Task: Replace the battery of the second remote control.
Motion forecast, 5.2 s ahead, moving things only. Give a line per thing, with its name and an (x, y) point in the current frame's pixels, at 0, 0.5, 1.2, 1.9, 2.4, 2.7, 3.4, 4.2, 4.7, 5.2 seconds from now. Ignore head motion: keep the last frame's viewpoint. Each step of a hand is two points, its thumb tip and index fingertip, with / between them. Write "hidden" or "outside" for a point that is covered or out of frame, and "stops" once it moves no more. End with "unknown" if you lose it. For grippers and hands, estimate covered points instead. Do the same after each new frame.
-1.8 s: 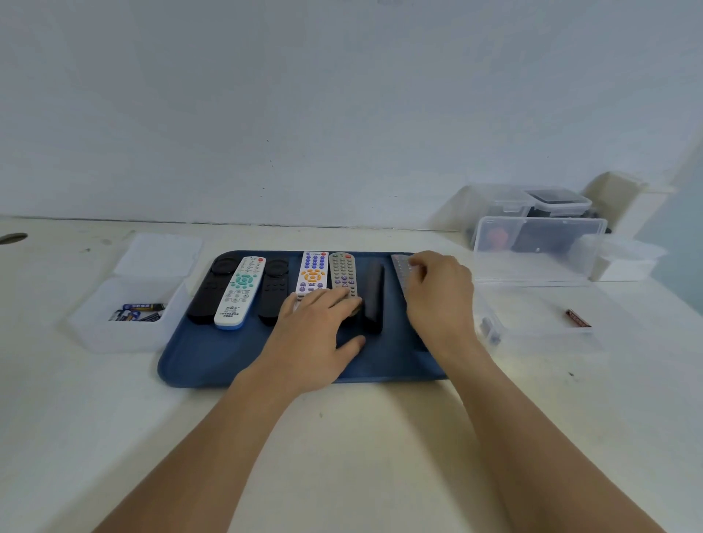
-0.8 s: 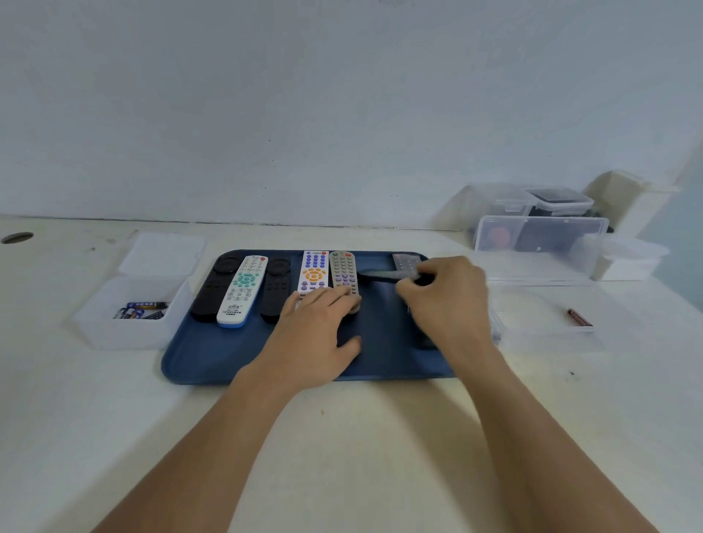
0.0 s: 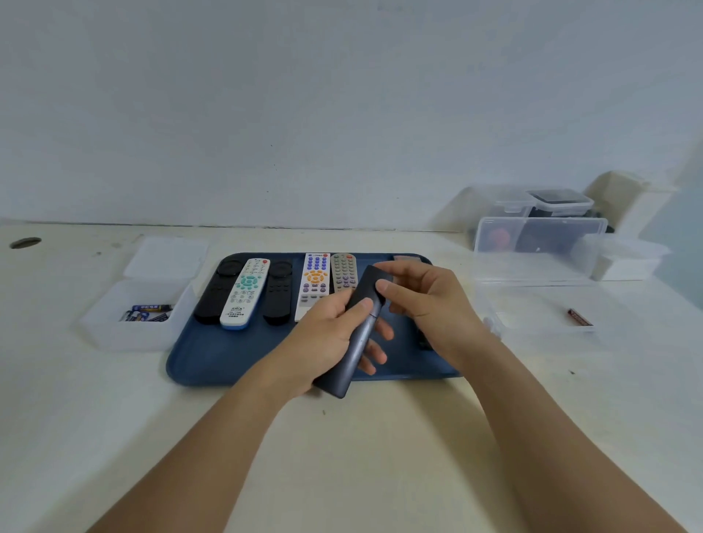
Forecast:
slim black remote control: (355, 331) (358, 338) (344, 329) (351, 331) (354, 336) (355, 338) (352, 340) (345, 327) (344, 257) (344, 266)
black battery cover: (372, 288) (380, 298) (392, 356) hidden hidden hidden hidden (339, 363) stops
dark purple battery: hidden hidden (357, 283) (365, 286) (362, 289) hidden hidden (370, 291) (361, 287) (333, 298)
left hand: (371, 298)/(383, 302) (383, 308)/(381, 320) (356, 290)/(370, 305) (357, 304)/(373, 311) (373, 302)/(375, 315) (372, 298)/(370, 317) (366, 300)/(365, 320) (352, 286)/(377, 298) (334, 254)/(348, 253) (328, 270)/(350, 256)
right hand: (382, 284)/(377, 269) (378, 291)/(386, 285) (388, 340)/(397, 333) (374, 289)/(378, 273) (379, 278)/(377, 283) (374, 269)/(378, 281) (372, 272)/(375, 287) (379, 268)/(383, 265) (370, 281)/(371, 290) (350, 285)/(369, 296)

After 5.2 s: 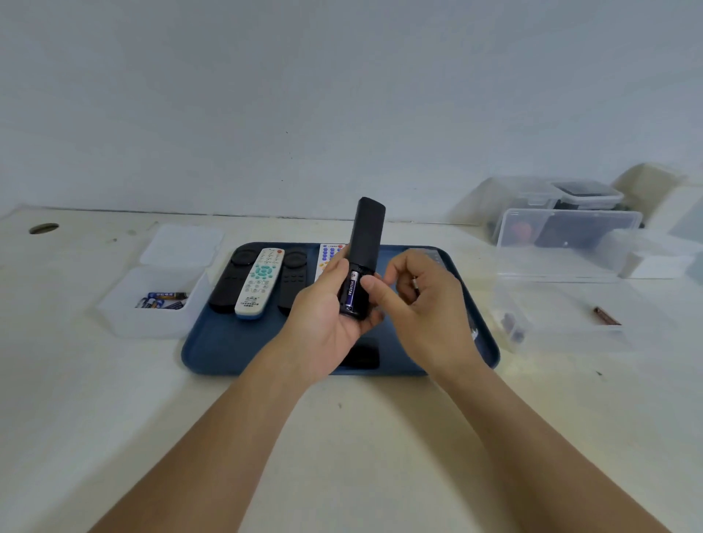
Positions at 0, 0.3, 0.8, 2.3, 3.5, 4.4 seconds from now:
slim black remote control: (362, 257) (370, 262) (368, 265) (392, 273) (74, 241) (100, 264)
dark purple battery: (350, 290) (358, 307) hidden hidden hidden hidden
left hand: (346, 261)/(368, 246) (360, 270)/(380, 249) (361, 268)/(379, 244) (383, 276)/(395, 252) (76, 253)/(82, 237) (118, 302)/(116, 283)
right hand: (370, 276)/(389, 288) (367, 283)/(374, 282) (364, 286)/(366, 284) (552, 277)/(550, 282) (183, 267)/(167, 269) (168, 290)/(153, 286)

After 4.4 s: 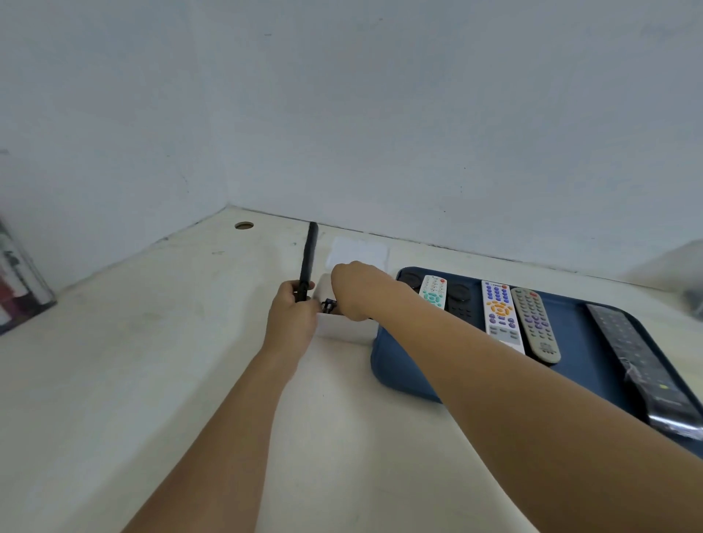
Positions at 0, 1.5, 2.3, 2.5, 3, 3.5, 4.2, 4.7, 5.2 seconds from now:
slim black remote control: (306, 266) (305, 264) (309, 264) (309, 265) (309, 265) (305, 264) (268, 258) (370, 249) (507, 289)
black and gold battery: hidden hidden hidden hidden hidden (347, 296) (390, 271) (491, 317) (525, 338)
black and gold battery: hidden hidden hidden hidden hidden hidden (396, 282) (502, 327) (571, 331)
small translucent battery box: (344, 309) (351, 297) (341, 292) (345, 293) (348, 293) (350, 294) (330, 293) (312, 292) (312, 292)
left hand: (314, 301)/(313, 284) (314, 302)/(316, 285) (318, 303)/(317, 286) (315, 307)/(318, 288) (317, 305)/(318, 288) (316, 304)/(316, 286) (295, 292)/(289, 277) (405, 280)/(388, 284) (539, 322)/(534, 322)
right hand: (352, 299)/(349, 294) (391, 284)/(371, 274) (368, 291)/(353, 294) (362, 305)/(364, 306) (370, 304)/(372, 312) (347, 309)/(355, 305) (393, 273)/(373, 273) (486, 304)/(477, 322) (550, 333)/(543, 328)

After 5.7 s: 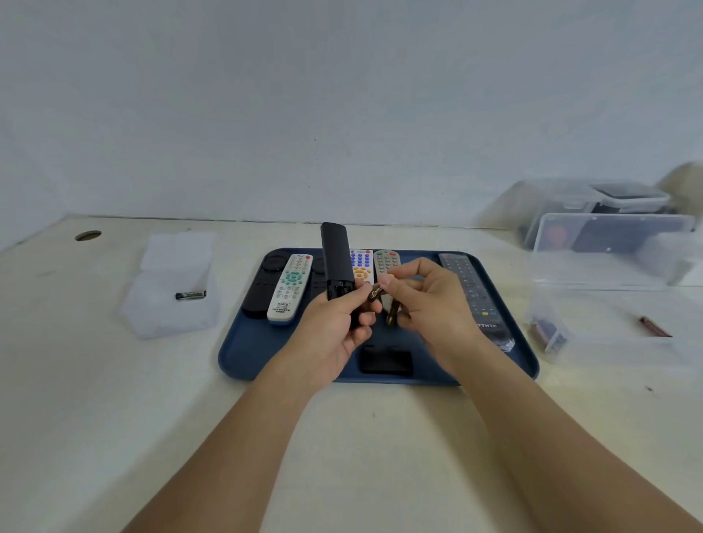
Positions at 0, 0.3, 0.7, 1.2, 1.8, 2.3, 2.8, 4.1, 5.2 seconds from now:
slim black remote control: (339, 274) (343, 275) (325, 266) (334, 274) (358, 271) (367, 277) (352, 276) (363, 274) (339, 269)
black and gold battery: (392, 311) (381, 335) (377, 335) (378, 307) (368, 295) (360, 304) (344, 303) (352, 318) (348, 306)
black and gold battery: (375, 292) (378, 295) (401, 308) (421, 300) (415, 289) (403, 290) (384, 303) (402, 293) (367, 279)
left hand: (371, 286)/(373, 285) (372, 285)/(378, 284) (348, 272)/(354, 287) (316, 260)/(367, 288) (346, 274)/(382, 288) (354, 269)/(385, 304) (349, 267)/(377, 289) (364, 282)/(381, 285) (349, 277)/(360, 278)
right hand: (382, 275)/(390, 278) (383, 277)/(389, 279) (382, 314)/(379, 318) (390, 311)/(391, 315) (385, 288)/(381, 284) (369, 283)/(368, 279) (359, 301)/(337, 284) (358, 300)/(375, 282) (380, 271)/(375, 280)

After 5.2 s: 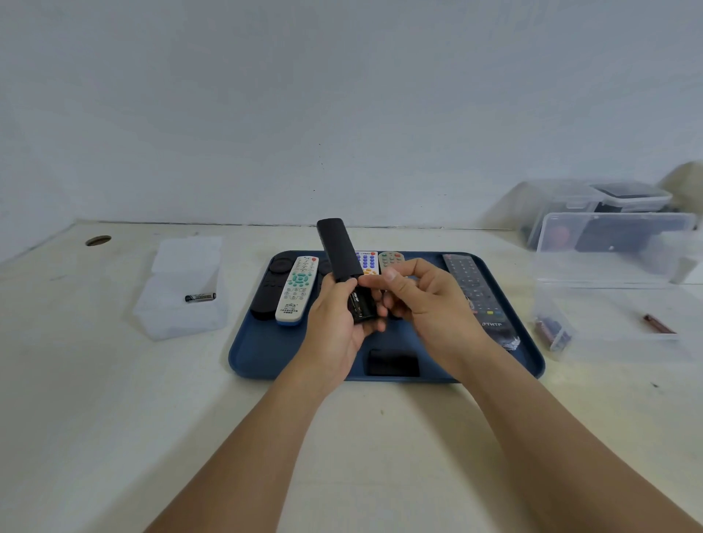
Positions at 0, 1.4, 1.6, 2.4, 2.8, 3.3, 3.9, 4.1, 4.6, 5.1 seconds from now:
slim black remote control: (346, 269) (339, 264) (341, 255) (347, 265) (349, 265) (351, 270) (350, 268) (353, 267) (352, 269) (360, 274)
black battery cover: (392, 364) (392, 364) (392, 364) (394, 363) (396, 359) (378, 304) (377, 300) (379, 301) (375, 303) (375, 307)
black and gold battery: (356, 306) (354, 285) (354, 282) (356, 292) (355, 292) hidden hidden hidden hidden hidden
black and gold battery: (373, 279) (369, 287) (367, 282) (366, 295) (366, 296) hidden hidden hidden hidden hidden
left hand: (356, 278)/(367, 278) (369, 280)/(376, 271) (368, 281)/(380, 271) (364, 283)/(372, 282) (363, 285)/(371, 279) (351, 274)/(359, 253) (376, 288)/(374, 263) (376, 285)/(376, 261) (372, 287)/(376, 266) (364, 282)/(375, 264)
right hand: (386, 271)/(382, 280) (378, 298)/(377, 275) (375, 297)/(377, 284) (388, 361)/(387, 338) (391, 362)/(390, 356) (379, 298)/(385, 300) (377, 288)/(384, 297) (380, 285)/(382, 299) (377, 281)/(386, 302) (371, 281)/(382, 313)

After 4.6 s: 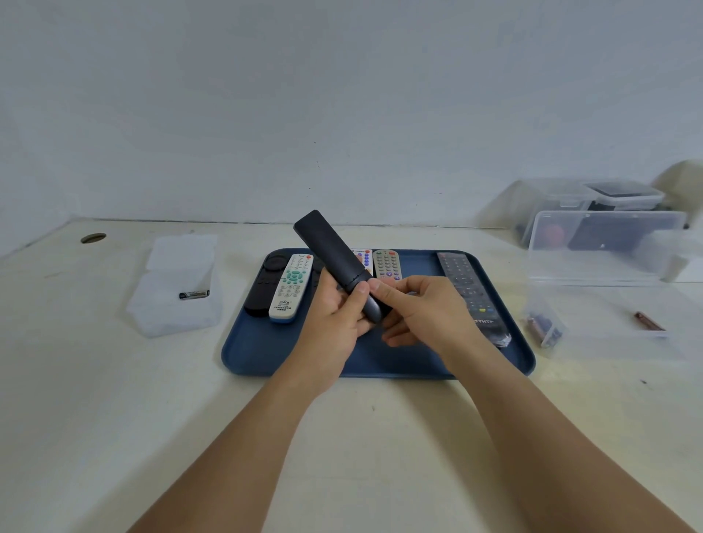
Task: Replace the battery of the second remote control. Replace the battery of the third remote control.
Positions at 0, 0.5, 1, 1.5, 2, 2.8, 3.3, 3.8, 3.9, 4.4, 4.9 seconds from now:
slim black remote control: (339, 265) (347, 269) (401, 266) (414, 270) (442, 273) (429, 302) (429, 302) (429, 302) (429, 302) hidden hidden
grey remote with black back: (387, 266) (387, 266) (387, 266) (387, 266) (387, 266) (387, 273) (407, 241) (402, 298) (399, 299) (394, 307) (381, 316)
left hand: (365, 285)/(369, 263) (357, 279)/(368, 261) (376, 273)/(388, 290) (394, 300)/(402, 276) (380, 316)/(374, 289) (380, 326)/(365, 280) (385, 302)/(366, 270) (371, 294)/(388, 287) (376, 302)/(401, 293) (377, 306)/(393, 302) (373, 303)/(380, 311)
right hand: (370, 278)/(379, 299) (364, 278)/(374, 310) (403, 233)/(398, 252) (394, 269)/(387, 275) (435, 287)/(438, 276) (371, 294)/(398, 283) (433, 248)/(422, 260) (428, 249)/(426, 277) (394, 272)/(409, 259) (388, 294)/(410, 252) (384, 300)/(411, 297)

